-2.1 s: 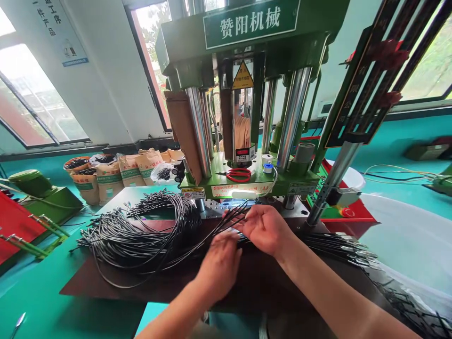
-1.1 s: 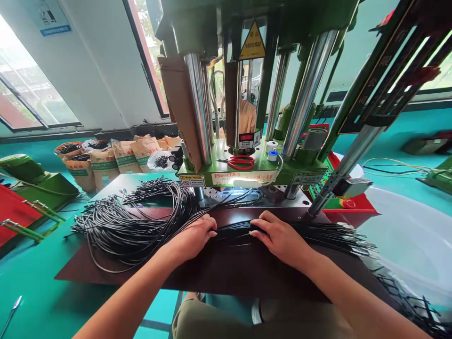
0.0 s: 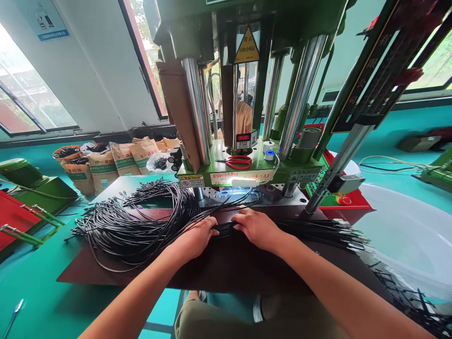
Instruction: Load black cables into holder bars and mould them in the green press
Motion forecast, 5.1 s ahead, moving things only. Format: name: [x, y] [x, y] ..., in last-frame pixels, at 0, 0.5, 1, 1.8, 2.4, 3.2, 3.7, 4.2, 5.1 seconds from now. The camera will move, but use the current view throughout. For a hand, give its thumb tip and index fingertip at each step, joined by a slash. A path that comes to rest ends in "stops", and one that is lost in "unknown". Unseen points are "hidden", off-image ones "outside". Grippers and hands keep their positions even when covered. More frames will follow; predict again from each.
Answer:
bunch of black cables with metal plugs: hidden hidden hidden [228, 226] [244, 223] [273, 303] [305, 290] [299, 283] [297, 282]
left hand: [213, 230]/[217, 230] [213, 230]/[218, 227] [213, 227]/[218, 225] [219, 233]/[219, 232] [218, 220]/[215, 227] outside/[304, 306] [319, 278]/[315, 277] [307, 265]/[302, 267] [312, 264]/[295, 270]
right hand: [236, 225]/[234, 225] [236, 226]/[238, 228] [236, 225]/[240, 229] [237, 224]/[241, 227] [280, 218]/[275, 215] [338, 231]/[319, 233] [298, 223]/[282, 215] [299, 252]/[286, 236] [295, 262]/[287, 248]

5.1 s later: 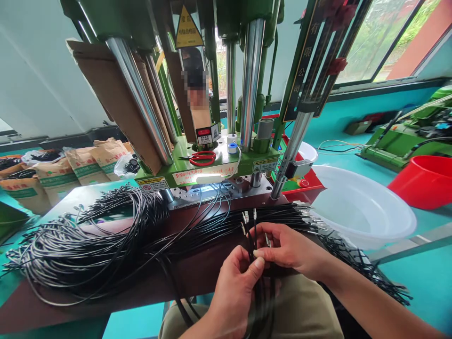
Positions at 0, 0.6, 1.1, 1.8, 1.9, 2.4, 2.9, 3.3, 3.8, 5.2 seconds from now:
metal holder bar: hidden hidden hidden hidden hidden [223, 199] [225, 201] [268, 214] [265, 223] [265, 229]
bunch of black cables with metal plugs: [258, 275] [256, 275] [264, 278] [260, 277] [260, 277] [250, 275] [247, 278] [250, 284] [257, 286] [256, 285]
left hand: [269, 256]/[258, 262] [258, 252]/[255, 256] [272, 261]/[266, 257] [268, 255]/[258, 250] [270, 256]/[259, 248] [251, 248]/[248, 253] [250, 247]/[247, 250] [260, 246]/[256, 247] [282, 250]/[273, 261] [275, 249]/[267, 251]
right hand: [256, 255]/[251, 242] [256, 233]/[258, 234] [248, 222]/[244, 214] [251, 221]/[249, 225] [251, 220]/[244, 213] [234, 198]/[227, 193] [237, 205]/[235, 199] [278, 233]/[270, 217] [278, 226]/[264, 220] [278, 232]/[264, 226]

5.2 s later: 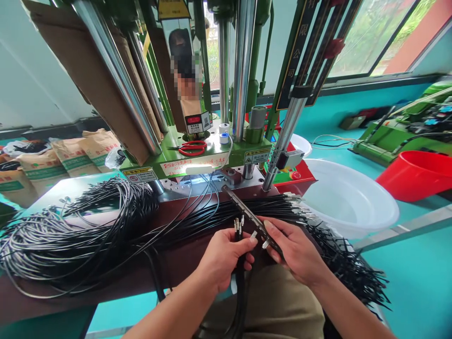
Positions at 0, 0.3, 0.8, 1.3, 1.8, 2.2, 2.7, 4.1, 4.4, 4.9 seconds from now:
left hand: [261, 239]/[253, 240] [264, 239]/[256, 242] [262, 240]/[256, 243] [262, 239]/[256, 242] [239, 223]/[241, 220] [249, 223]/[244, 229] [254, 233]/[246, 237] [247, 230]/[243, 230] stops
right hand: [265, 222]/[252, 217] [264, 223]/[252, 218] [263, 223]/[251, 218] [263, 225]/[250, 219] [268, 221]/[258, 215] [265, 222]/[254, 217] [263, 223]/[252, 219] [268, 229]/[256, 222] stops

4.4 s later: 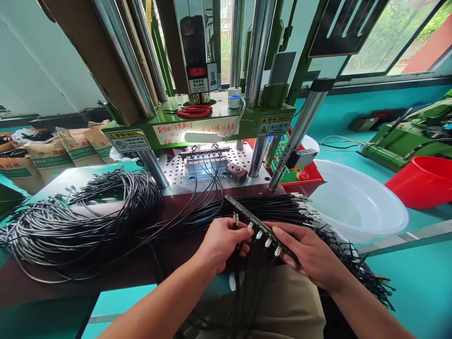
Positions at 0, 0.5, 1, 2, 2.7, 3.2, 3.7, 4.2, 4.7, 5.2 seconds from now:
metal holder bar: [261, 225] [261, 227] [264, 225] [262, 227] [259, 232] [256, 233] [238, 242] [229, 239] stops
metal holder bar: [206, 152] [206, 152] [206, 152] [206, 152] [206, 152] [206, 152] [206, 152] [206, 152] [201, 153] [195, 155]
bunch of black cables with metal plugs: [246, 275] [247, 277] [247, 276] [247, 280] [246, 282] [242, 287] [242, 277] [234, 259] stops
bunch of black cables with moulded plugs: [206, 196] [206, 196] [206, 196] [206, 196] [206, 196] [206, 196] [206, 196] [206, 192] [196, 192] [195, 185]
left hand: [254, 231]/[249, 231] [251, 229]/[248, 229] [245, 225]/[241, 229] [241, 220]/[240, 226] [237, 225]/[236, 236] [236, 227]/[234, 237] unknown
right hand: [273, 228]/[260, 222] [274, 230]/[261, 223] [276, 229]/[263, 221] [275, 231]/[262, 223] [272, 235]/[258, 229] [269, 241]/[255, 234] [257, 252]/[250, 247] [227, 200]/[223, 197] [200, 136]/[199, 136] [211, 170]/[214, 174]

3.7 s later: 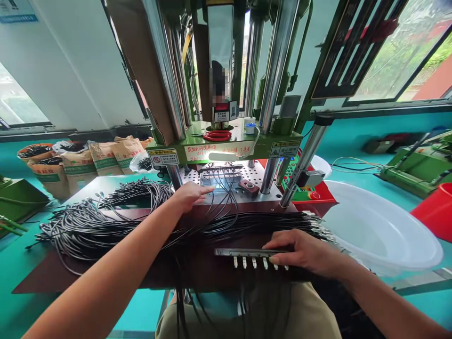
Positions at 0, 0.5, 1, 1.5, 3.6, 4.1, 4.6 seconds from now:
metal holder bar: [254, 252] [244, 249] stops
metal holder bar: [221, 169] [221, 169] [218, 169] [215, 169] hidden hidden [214, 206]
bunch of black cables with metal plugs: [258, 287] [249, 270] stops
right hand: [273, 261]/[266, 257] [244, 211]/[240, 208] [218, 153]/[217, 153] [231, 184]/[232, 187] unknown

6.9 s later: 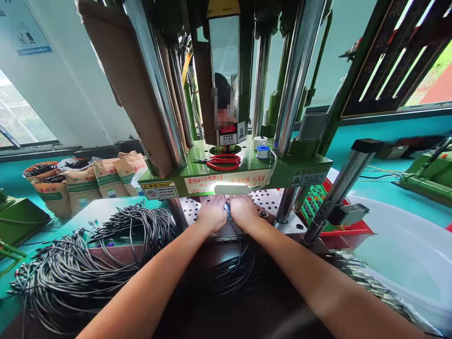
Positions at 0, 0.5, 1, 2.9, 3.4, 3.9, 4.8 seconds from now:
bunch of black cables with metal plugs: [242, 250] [240, 249] [242, 247] [243, 259] stops

